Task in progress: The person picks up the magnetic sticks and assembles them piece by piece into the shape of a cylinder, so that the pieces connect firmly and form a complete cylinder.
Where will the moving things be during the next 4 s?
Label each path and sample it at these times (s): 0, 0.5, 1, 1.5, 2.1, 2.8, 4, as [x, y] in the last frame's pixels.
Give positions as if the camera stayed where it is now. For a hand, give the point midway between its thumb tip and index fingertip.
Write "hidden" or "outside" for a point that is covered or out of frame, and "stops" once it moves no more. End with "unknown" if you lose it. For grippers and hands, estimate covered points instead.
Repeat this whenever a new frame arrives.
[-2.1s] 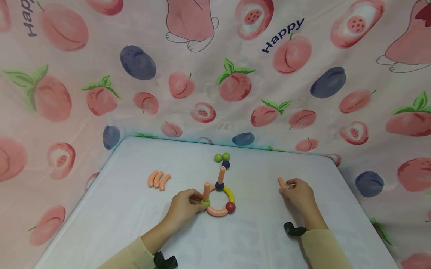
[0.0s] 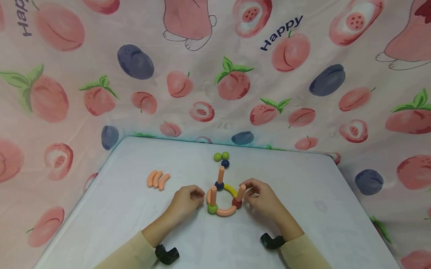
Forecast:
left hand: [205, 197] [214, 192] [212, 192] [209, 193] [210, 191] [207, 193] [219, 185]
right hand: [243, 191] [240, 174] [228, 166] [226, 170] [224, 168] [220, 162] [220, 164]

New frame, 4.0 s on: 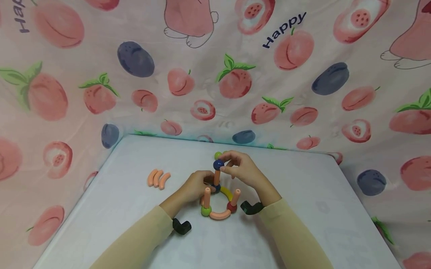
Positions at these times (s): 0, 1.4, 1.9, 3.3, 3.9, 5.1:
magnetic stick ring structure: [219, 200] [219, 200] [218, 200] [208, 198] stops
straight peach magnetic stick: [236, 197] [236, 190] [235, 188] [218, 179] stops
dark blue magnetic ball: [218, 165] [209, 167] [210, 170] [195, 171] [195, 172] [195, 175]
green magnetic ball: hidden [226, 155] [231, 161] [220, 165] stops
left hand: [219, 184] [213, 186] [213, 188] [198, 190] [198, 192] [199, 195]
right hand: [221, 164] [227, 157] [229, 161] [220, 164] [220, 165] [215, 185]

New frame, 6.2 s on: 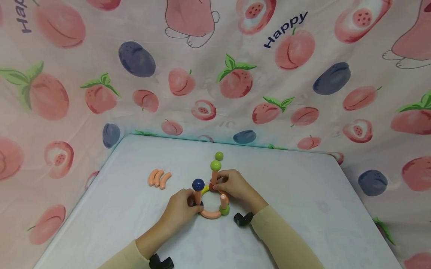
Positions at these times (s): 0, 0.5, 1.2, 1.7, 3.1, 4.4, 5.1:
curved peach magnetic stick: [164, 179] [166, 179] [169, 178] [181, 171] [203, 169] stops
left hand: [202, 204] [180, 184] [171, 175] [186, 170] [208, 165] [212, 174] [215, 184]
right hand: [213, 185] [213, 185] [212, 185] [212, 185] [212, 184] [225, 200] [223, 206]

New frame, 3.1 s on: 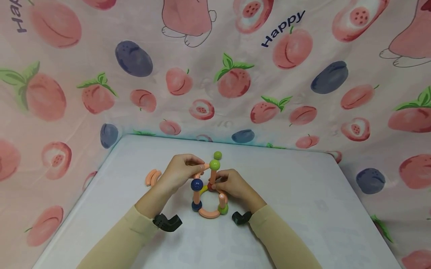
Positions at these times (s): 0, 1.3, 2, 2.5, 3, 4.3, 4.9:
magnetic stick ring structure: [210, 198] [209, 197] [210, 197] [211, 198] [213, 199] [219, 200] [219, 201]
straight peach magnetic stick: [213, 176] [213, 176] [212, 176] [207, 179] [203, 182] [205, 199] [205, 200]
dark blue magnetic ball: [197, 185] [196, 184] [196, 186] [202, 194] [211, 198] [235, 198] [235, 199]
green magnetic ball: [215, 165] [214, 164] [212, 164] [207, 167] [202, 171] [205, 188] [205, 189]
curved peach magnetic stick: [201, 169] [200, 169] [199, 170] [197, 177] [199, 187] [218, 202] [218, 202]
left hand: [206, 165] [211, 174] [214, 183] [210, 185] [205, 189] [205, 203] [209, 168]
right hand: [211, 184] [224, 199] [222, 206] [227, 200] [226, 193] [222, 185] [222, 187]

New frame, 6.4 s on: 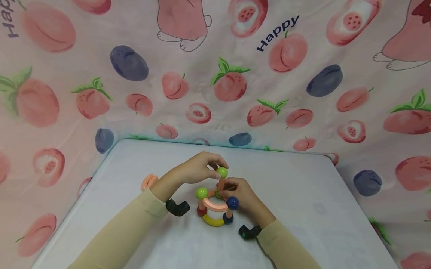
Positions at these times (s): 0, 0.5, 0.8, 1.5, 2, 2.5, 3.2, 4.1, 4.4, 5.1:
curved peach magnetic stick: [152, 180] [152, 180] [152, 180] [152, 181] [166, 186] [199, 171] [208, 175] stops
left hand: [226, 172] [220, 168] [194, 161] [159, 175] [171, 185] [205, 170] [212, 173] [209, 174] [210, 187] [222, 191]
right hand: [219, 189] [219, 190] [218, 191] [219, 191] [219, 191] [218, 191] [219, 191] [219, 190] [219, 190] [231, 194]

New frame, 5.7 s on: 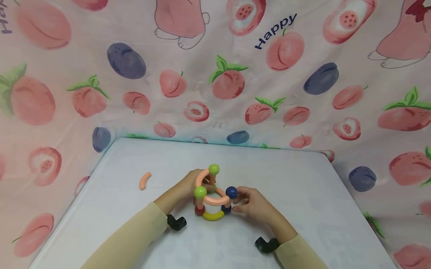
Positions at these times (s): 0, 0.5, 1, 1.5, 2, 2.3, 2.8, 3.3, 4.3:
straight peach magnetic stick: [200, 203] [200, 207] [203, 210] [208, 212] [216, 209] [222, 208] stops
dark blue magnetic ball: [232, 192] [229, 183] [228, 182] [226, 177] [223, 172] [220, 170] [219, 169] stops
green magnetic ball: [200, 193] [200, 195] [205, 199] [211, 201] [220, 199] [226, 197] stops
green magnetic ball: [214, 170] [203, 169] [200, 172] [196, 175] [194, 181] [196, 185] stops
curved peach magnetic stick: [217, 202] [219, 197] [222, 197] [226, 193] [229, 186] [230, 181] stops
curved peach magnetic stick: [201, 176] [194, 180] [194, 186] [195, 193] [202, 198] [207, 199] stops
curved peach magnetic stick: [144, 180] [144, 180] [144, 180] [144, 180] [144, 180] [144, 180] [145, 179] [146, 178] [196, 166]
left hand: [215, 186] [206, 186] [202, 187] [199, 190] [197, 197] [195, 202] [158, 175] [152, 174] [203, 164]
right hand: [231, 202] [226, 198] [223, 195] [220, 192] [217, 188] [215, 187] [213, 185] stops

